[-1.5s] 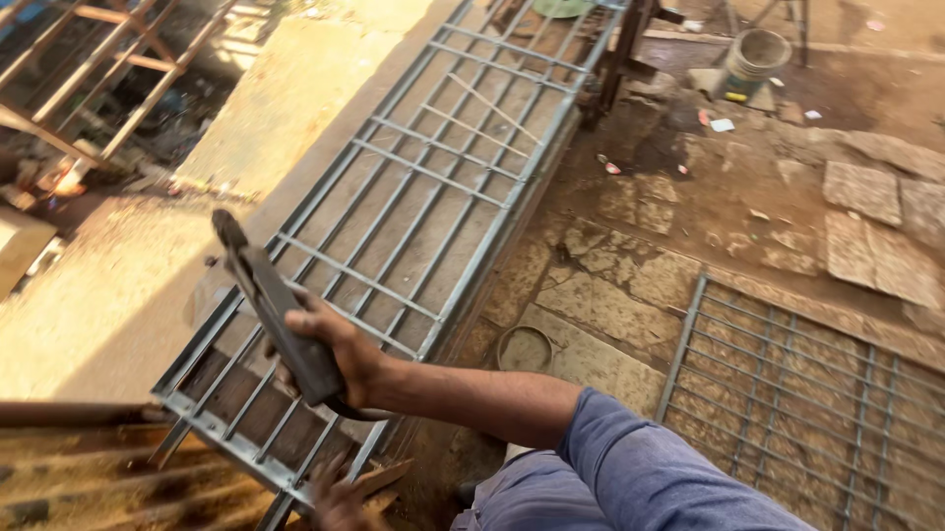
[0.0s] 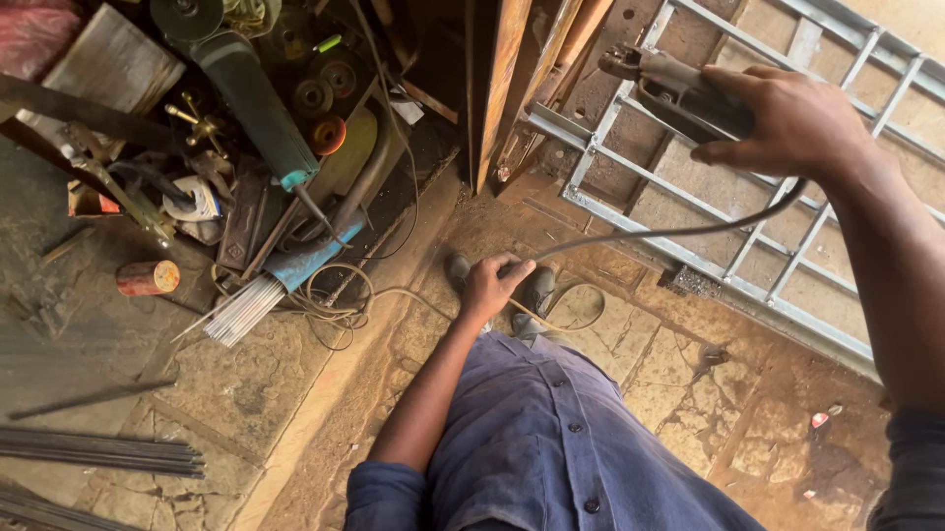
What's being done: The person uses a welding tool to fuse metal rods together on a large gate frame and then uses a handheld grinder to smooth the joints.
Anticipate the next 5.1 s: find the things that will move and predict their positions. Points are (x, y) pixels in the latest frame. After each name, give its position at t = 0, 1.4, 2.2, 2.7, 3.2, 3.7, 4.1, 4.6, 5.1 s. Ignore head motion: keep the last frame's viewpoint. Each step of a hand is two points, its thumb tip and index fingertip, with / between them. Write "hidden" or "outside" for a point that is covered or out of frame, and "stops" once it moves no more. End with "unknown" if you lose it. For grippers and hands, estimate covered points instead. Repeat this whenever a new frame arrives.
black welding electrode holder: (687, 97) (607, 112) (617, 114) (640, 157) (642, 182) (635, 148) (614, 134) (608, 125) (606, 128)
black welding cable: (650, 235) (653, 228) (659, 232) (640, 259) (604, 248) (628, 245) (638, 236) (627, 227) (626, 227)
right hand: (698, 158)/(708, 72) (652, 136)/(637, 99) (649, 147)/(630, 107) (661, 216)/(650, 149) (653, 244)/(657, 172) (670, 213)/(654, 140) (667, 163)/(621, 123) (611, 159)/(590, 111) (655, 148)/(644, 123)

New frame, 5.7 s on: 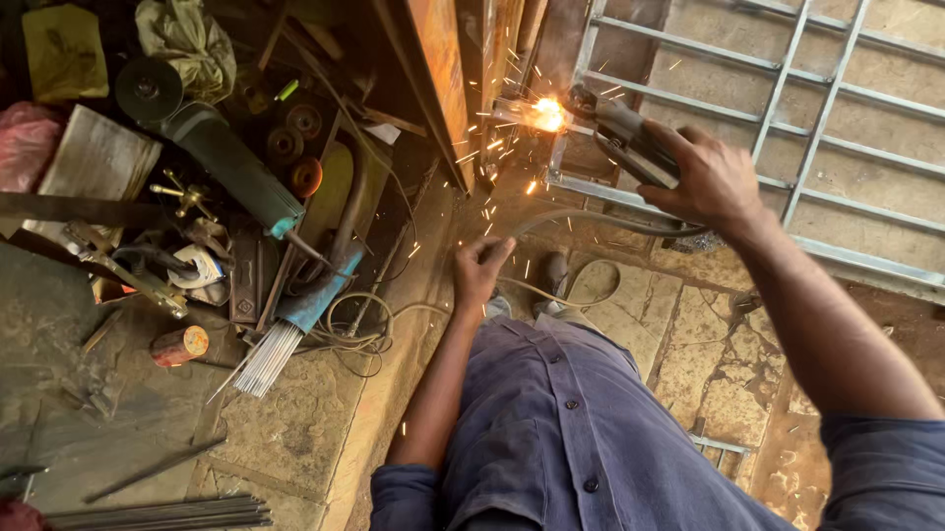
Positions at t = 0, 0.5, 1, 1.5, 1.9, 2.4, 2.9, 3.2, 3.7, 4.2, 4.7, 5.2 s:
black welding electrode holder: (626, 137) (627, 153) (629, 161) (656, 72) outside outside outside outside outside (637, 25) (627, 26) (621, 26)
black welding cable: (583, 215) (610, 212) (622, 215) (652, 188) (684, 28) outside outside outside outside (721, 96) (702, 96) (699, 105)
left hand: (510, 242)/(510, 246) (507, 242)/(505, 248) (510, 241)/(507, 246) (512, 247)/(509, 246) (538, 232)/(538, 229) (540, 223)/(541, 222) (539, 218)/(541, 220) (537, 221)/(538, 221) (533, 227)/(533, 225) (520, 242)/(520, 239) stops
right hand: (642, 196)/(647, 120) (638, 209)/(646, 139) (635, 212)/(641, 142) (653, 130)/(685, 71) (634, 25)/outside (619, 12)/outside (580, 6)/outside (578, 11)/outside (626, 29)/outside (632, 76)/(659, 21) (625, 78)/(651, 30) (620, 78)/(644, 28)

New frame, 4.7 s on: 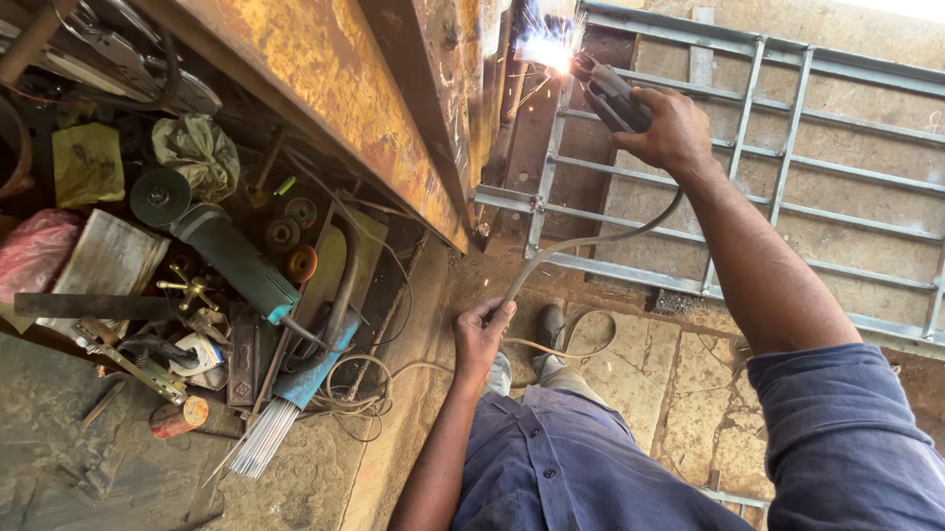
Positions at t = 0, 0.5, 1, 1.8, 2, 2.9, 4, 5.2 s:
black welding electrode holder: (613, 94) (607, 94) (633, 91) (639, 194) (623, 229) (715, 380) (777, 376) (770, 307)
black welding cable: (598, 240) (592, 239) (585, 239) (645, 269) stops
thin welding rod: hidden hidden hidden hidden hidden (629, 330) (701, 244) hidden
left hand: (511, 306)/(512, 302) (511, 307)/(511, 306) (510, 314)/(504, 314) (211, 403)/(223, 402) (201, 434)/(215, 427) (624, 353)/(630, 342) (704, 234)/(697, 218) (419, 302)/(410, 310)
right hand: (614, 142)/(638, 96) (609, 142)/(631, 94) (635, 115)/(655, 90) (672, 163)/(658, 169) (663, 206)/(644, 213) (752, 382)/(701, 371) (791, 391)/(749, 371) (781, 328)/(736, 317)

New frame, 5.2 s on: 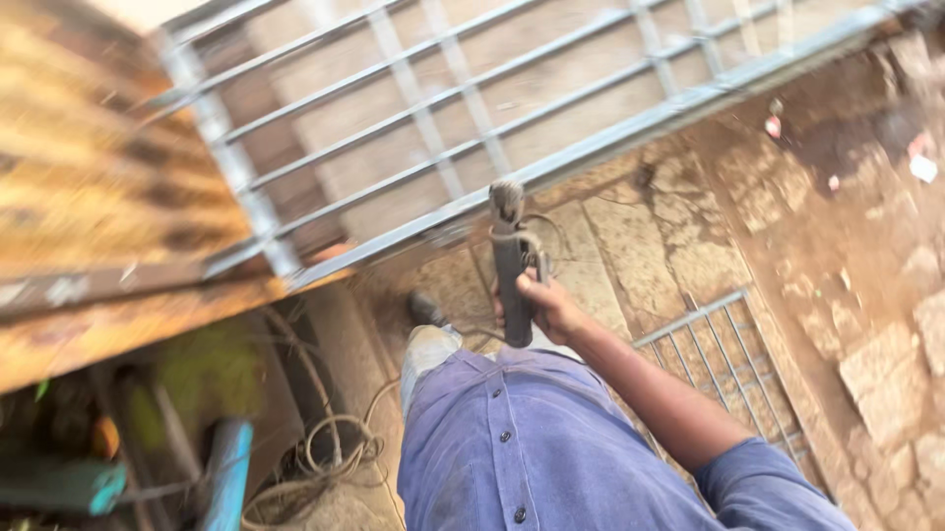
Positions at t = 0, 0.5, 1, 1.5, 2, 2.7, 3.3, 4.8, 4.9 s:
black welding electrode holder: (511, 265) (626, 250) (691, 284) (658, 273) (709, 225) (718, 210) (713, 218) (696, 201) (695, 203)
thin welding rod: (784, 27) (784, 27) (784, 27) outside (670, 69) (677, 28) (707, 38) (618, 67) (618, 73)
thin welding rod: (746, 27) (746, 27) (746, 27) outside (694, 70) (723, 39) (752, 48) (664, 77) (662, 81)
left hand: (293, 449)/(298, 457) (538, 155)/(523, 143) outside outside (777, 91)/(792, 83) (778, 106)/(794, 100) (809, 114)/(824, 111) (727, 126)/(739, 124) (725, 126)/(740, 126)
right hand: (523, 281)/(501, 289) (646, 254)/(601, 254) (710, 291)/(662, 281) (676, 277)/(634, 267) (723, 232)/(681, 225) (725, 220)/(690, 211) (715, 233)/(680, 215) (671, 222)/(663, 225) (671, 221)/(662, 225)

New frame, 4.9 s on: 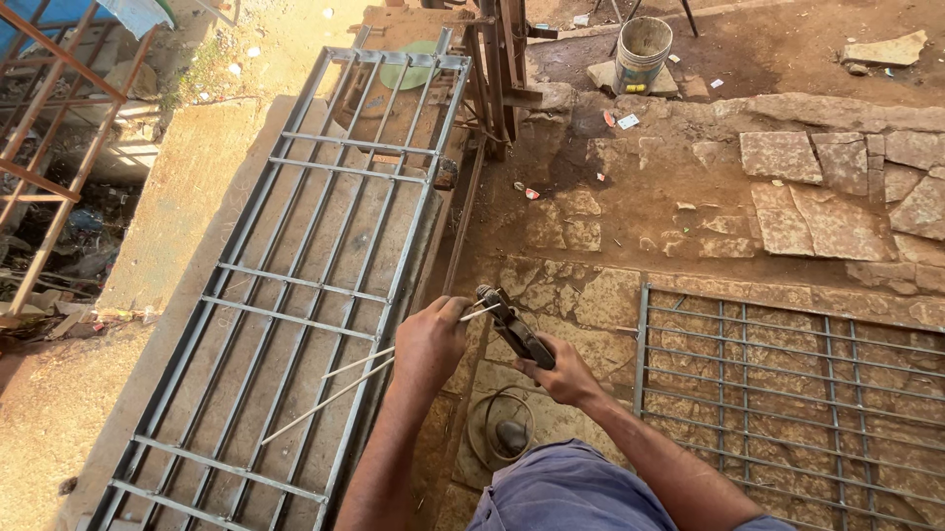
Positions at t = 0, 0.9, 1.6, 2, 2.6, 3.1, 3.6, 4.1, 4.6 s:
black welding electrode holder: (517, 329) (527, 310) (340, 374) (330, 408) (306, 395) (294, 410) (303, 447) (295, 522) outside
black welding cable: (505, 425) (505, 425) (505, 425) (505, 425) (505, 425) (505, 425) (505, 425) (505, 425) (482, 469)
thin welding rod: (376, 370) (396, 304) hidden hidden (186, 441) (199, 472) (197, 501) outside outside
thin welding rod: (399, 347) hidden outside outside hidden hidden hidden hidden hidden
left hand: (456, 316)/(463, 304) outside outside outside outside outside outside outside outside
right hand: (517, 364)/(524, 355) (531, 317)/(525, 317) (315, 363)/(312, 373) (286, 395)/(292, 416) (298, 408)/(299, 389) (304, 434)/(290, 401) (316, 475)/(296, 436) outside/(286, 495) outside

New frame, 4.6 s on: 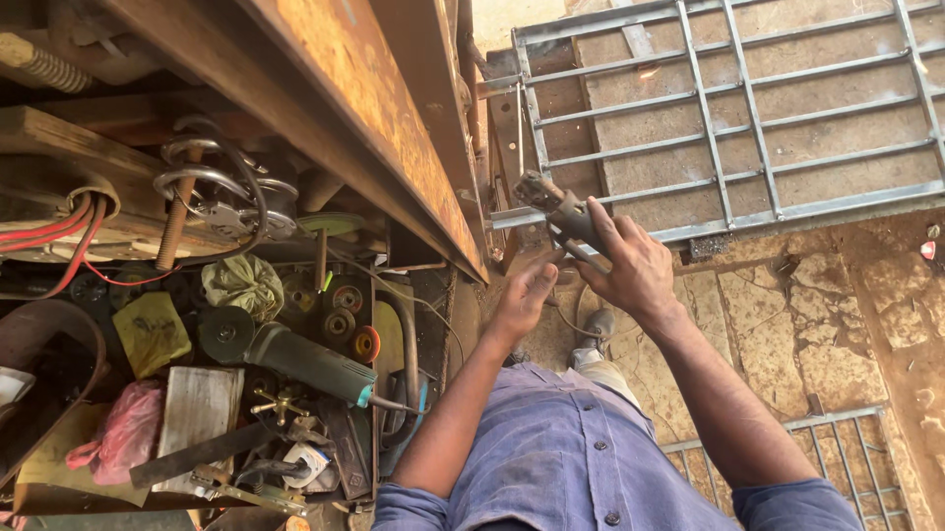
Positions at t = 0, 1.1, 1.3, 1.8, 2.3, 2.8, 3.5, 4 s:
right hand: (576, 264)/(593, 195) (571, 264)/(585, 187) (572, 263)/(584, 186) (572, 262)/(581, 187) stops

